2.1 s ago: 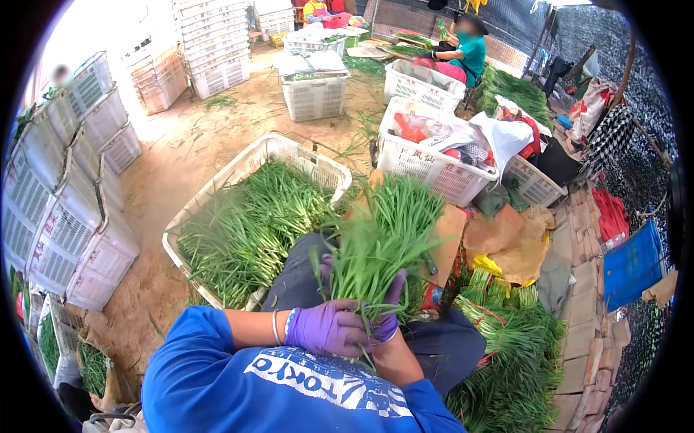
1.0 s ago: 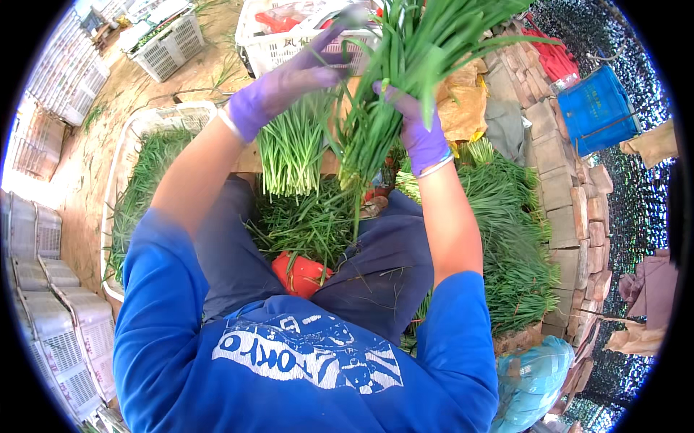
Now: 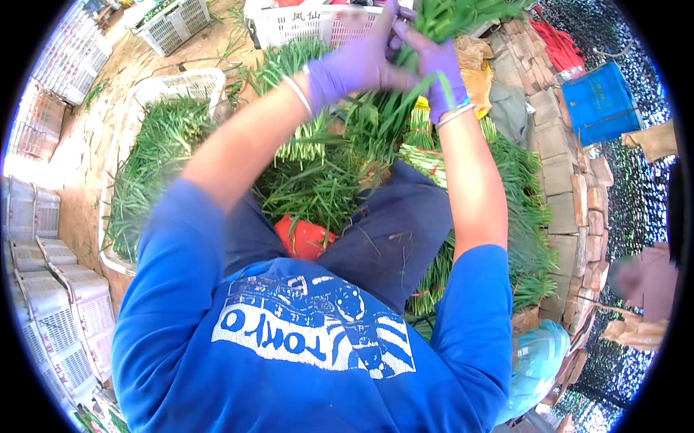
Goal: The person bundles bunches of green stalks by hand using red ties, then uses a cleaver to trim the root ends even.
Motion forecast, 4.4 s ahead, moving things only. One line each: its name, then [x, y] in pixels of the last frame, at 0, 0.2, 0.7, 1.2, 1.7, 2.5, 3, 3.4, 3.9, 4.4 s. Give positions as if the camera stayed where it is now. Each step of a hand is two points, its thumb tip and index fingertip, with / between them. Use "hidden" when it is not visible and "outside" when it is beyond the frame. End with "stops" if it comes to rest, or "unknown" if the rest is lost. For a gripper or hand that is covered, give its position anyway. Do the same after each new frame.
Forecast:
bunch of green stalks: [407, 70] [400, 104] [440, 126] [453, 104] [382, 119] [406, 211] [416, 231] [421, 225] [403, 221] [400, 236]
left hand: [420, 92]/[403, 17] [397, 207]/[379, 130] [341, 240]/[355, 231] [306, 244]/[286, 162] [332, 223]/[347, 184] [307, 174]/[351, 196] [365, 243]/[376, 248] [383, 240]/[393, 225] [330, 237]/[319, 224] [259, 217]/[263, 220]
right hand: [399, 29]/[398, 23] [392, 17]/[383, 7] [515, 15]/[506, 14] outside outside [498, 221]/[492, 213] [488, 256]/[484, 252] [477, 253]/[474, 249] [459, 244]/[455, 233] [464, 243]/[462, 231]

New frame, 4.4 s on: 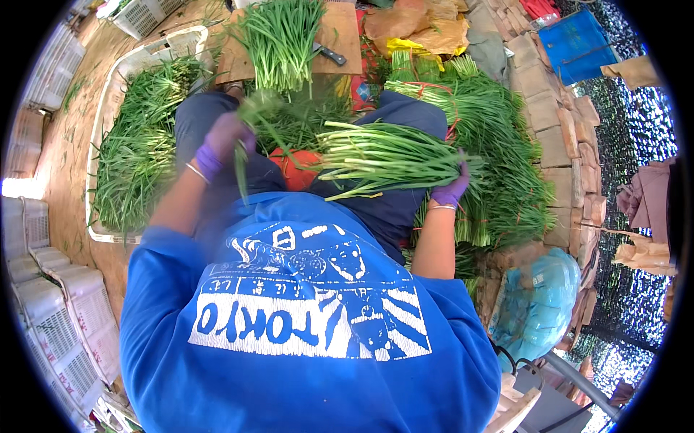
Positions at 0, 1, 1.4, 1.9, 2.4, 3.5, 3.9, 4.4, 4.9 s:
bunch of green stalks: [396, 158] [387, 175] [389, 174] [386, 148] [358, 123] [397, 150] [405, 136] [402, 129] [399, 126]
small handful of green stalks: [249, 121] [298, 118] [209, 117] [219, 101] [236, 64] hidden hidden hidden hidden
left hand: [251, 133]/[255, 137] [292, 110]/[298, 122] [193, 104]/[206, 103] [206, 50]/[217, 54] outside [270, 143]/[278, 127] [294, 74]/[299, 61] [276, 78]/[279, 79] [290, 75]/[290, 70]
right hand: [462, 158]/[457, 147] [467, 158]/[471, 139] [466, 158]/[471, 141] [449, 88]/[430, 62] [345, 73]/[327, 51] [435, 107]/[420, 89] [452, 114]/[435, 99] [449, 107]/[431, 97] [450, 109]/[430, 95]

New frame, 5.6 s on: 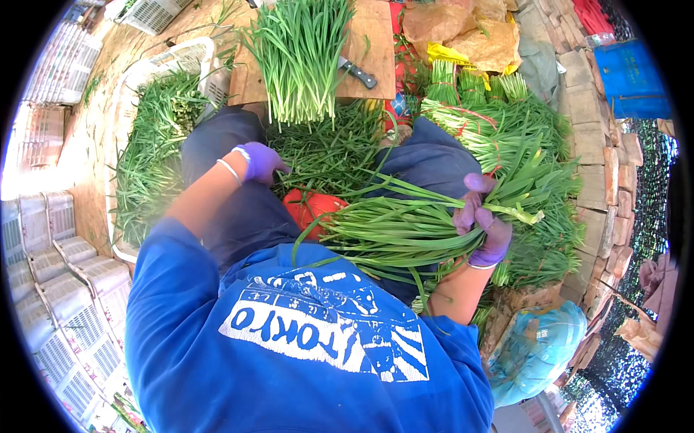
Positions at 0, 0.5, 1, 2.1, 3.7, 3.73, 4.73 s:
bunch of green stalks: [418, 227] [415, 225] [420, 218] [437, 200] [411, 202] [411, 204] [416, 206]
left hand: [272, 181]/[288, 171] [363, 84]/[363, 80] [353, 105]/[349, 105] [223, 41]/[218, 23] [322, 188]/[352, 188] [328, 194]/[352, 191] [359, 216]/[318, 159]
right hand: [483, 215]/[465, 176] [471, 216]/[469, 188] [472, 211]/[469, 177] [548, 214]/[560, 185] [497, 238]/[503, 219] stops

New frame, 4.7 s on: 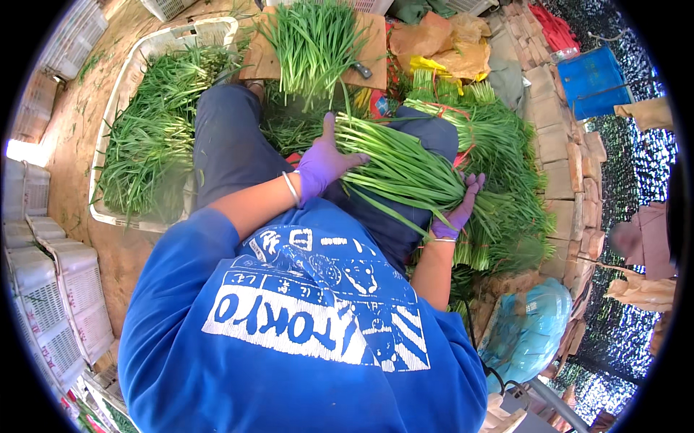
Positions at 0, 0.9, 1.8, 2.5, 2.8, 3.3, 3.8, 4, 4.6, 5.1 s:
left hand: [362, 163]/[327, 116] [345, 157]/[347, 154] [331, 160]/[336, 158] [338, 169]/[336, 172] [312, 141]/[321, 142] [313, 124]/[316, 122] [364, 165]/[381, 160] [335, 154]/[349, 151] [290, 132]/[283, 128] [343, 123]/[355, 115]

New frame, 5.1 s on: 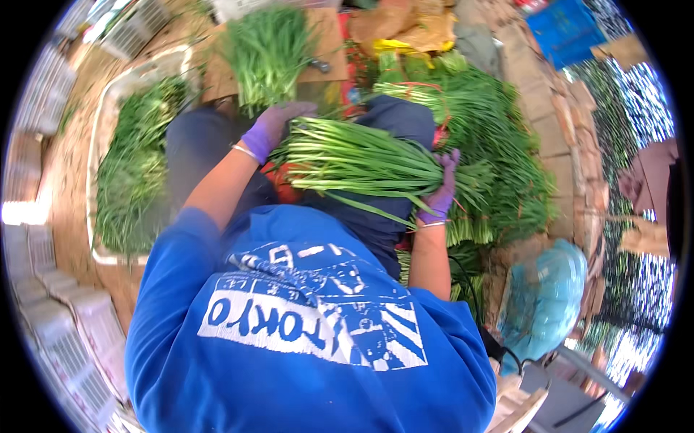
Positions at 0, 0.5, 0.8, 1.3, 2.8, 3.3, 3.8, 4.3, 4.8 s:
bunch of green stalks: [369, 162] [369, 164] [377, 163] [373, 162] [413, 174] [261, 42] [185, 138] [182, 135] [184, 130]
left hand: [304, 123]/[314, 113] [264, 137]/[262, 131] [324, 133]/[321, 127] [306, 140]/[313, 129] [219, 137]/[222, 123] [280, 48]/[262, 13] [123, 130]/[123, 100] [138, 124]/[127, 97] [157, 116]/[146, 89]
right hand: [450, 162]/[453, 150] [453, 164]/[454, 152] [456, 165]/[457, 151] [453, 164]/[455, 150] [450, 157]/[447, 142] [215, 33]/outside [320, 125]/[315, 108] [278, 127]/[276, 134] [267, 146]/[281, 142]

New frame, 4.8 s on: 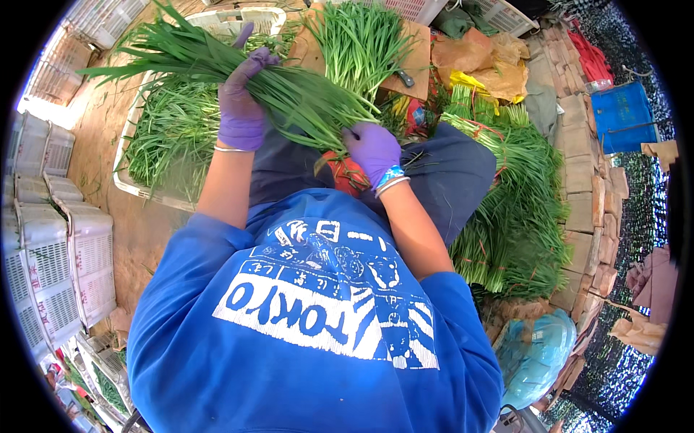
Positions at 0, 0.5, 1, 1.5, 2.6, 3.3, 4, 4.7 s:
bunch of green stalks: [276, 89] [263, 85] [272, 80] [262, 79] [264, 80] [250, 78] [236, 97] [246, 105]
left hand: [256, 64]/[249, 32] [210, 61]/[199, 38] [215, 60]/[203, 38] [205, 65]/[194, 45] [199, 69]/[198, 56] [181, 73]/[188, 60] [167, 75]/[180, 55] [167, 74]/[186, 43]
right hand: [345, 136]/[357, 137] [343, 132]/[330, 141] [326, 127]/[313, 134] [332, 129]/[327, 132] [312, 113]/[312, 102] [361, 146]/[357, 144] [375, 156]/[372, 138] [374, 143]/[361, 135]

